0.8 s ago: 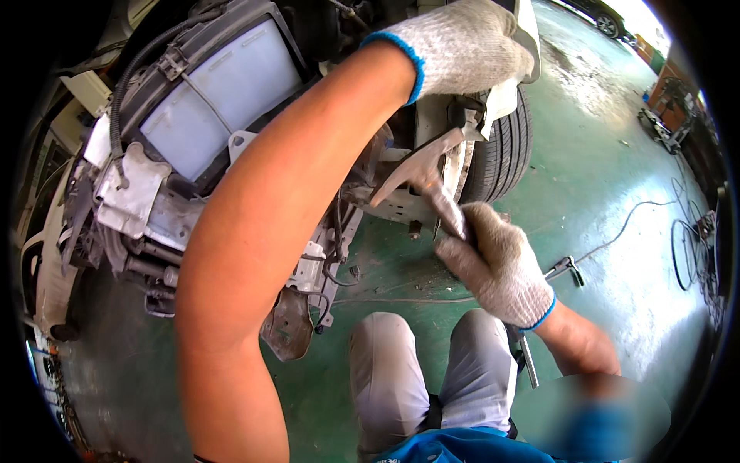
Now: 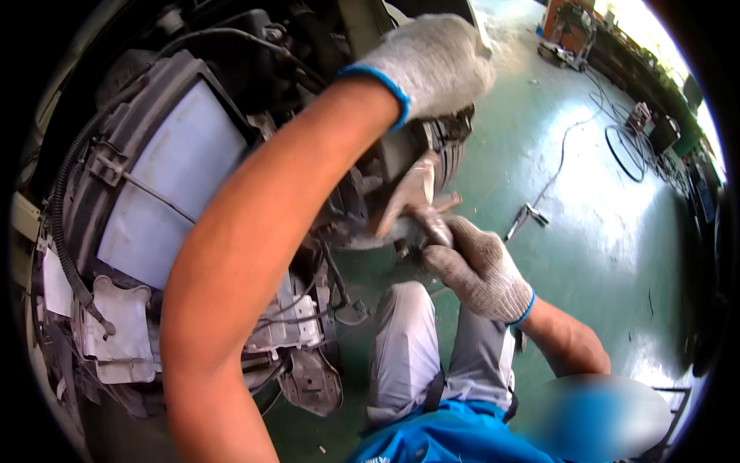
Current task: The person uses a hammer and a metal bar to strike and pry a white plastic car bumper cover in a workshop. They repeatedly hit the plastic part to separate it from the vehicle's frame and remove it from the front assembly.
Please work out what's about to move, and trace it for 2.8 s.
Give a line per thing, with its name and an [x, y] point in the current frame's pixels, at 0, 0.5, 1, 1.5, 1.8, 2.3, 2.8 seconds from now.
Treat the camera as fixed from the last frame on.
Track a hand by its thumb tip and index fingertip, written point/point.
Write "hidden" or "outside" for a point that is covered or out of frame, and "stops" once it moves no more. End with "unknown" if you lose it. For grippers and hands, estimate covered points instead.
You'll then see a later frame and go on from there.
rusty cross-peen hammer: [428, 219] [432, 223] [451, 196] [437, 216] [445, 229] [473, 270] [483, 324]
left hand: [479, 68]/[455, 66] [479, 76]/[453, 72] [459, 68]/[445, 72] [457, 67]/[447, 66] [466, 69]/[449, 78] [473, 98]/[431, 64] [449, 133]/[388, 100]
right hand: [427, 255]/[440, 249] [432, 252]/[447, 235] [449, 203]/[453, 188] [438, 230]/[439, 209] [459, 251]/[447, 235] [485, 272]/[485, 270] [504, 306]/[499, 303]

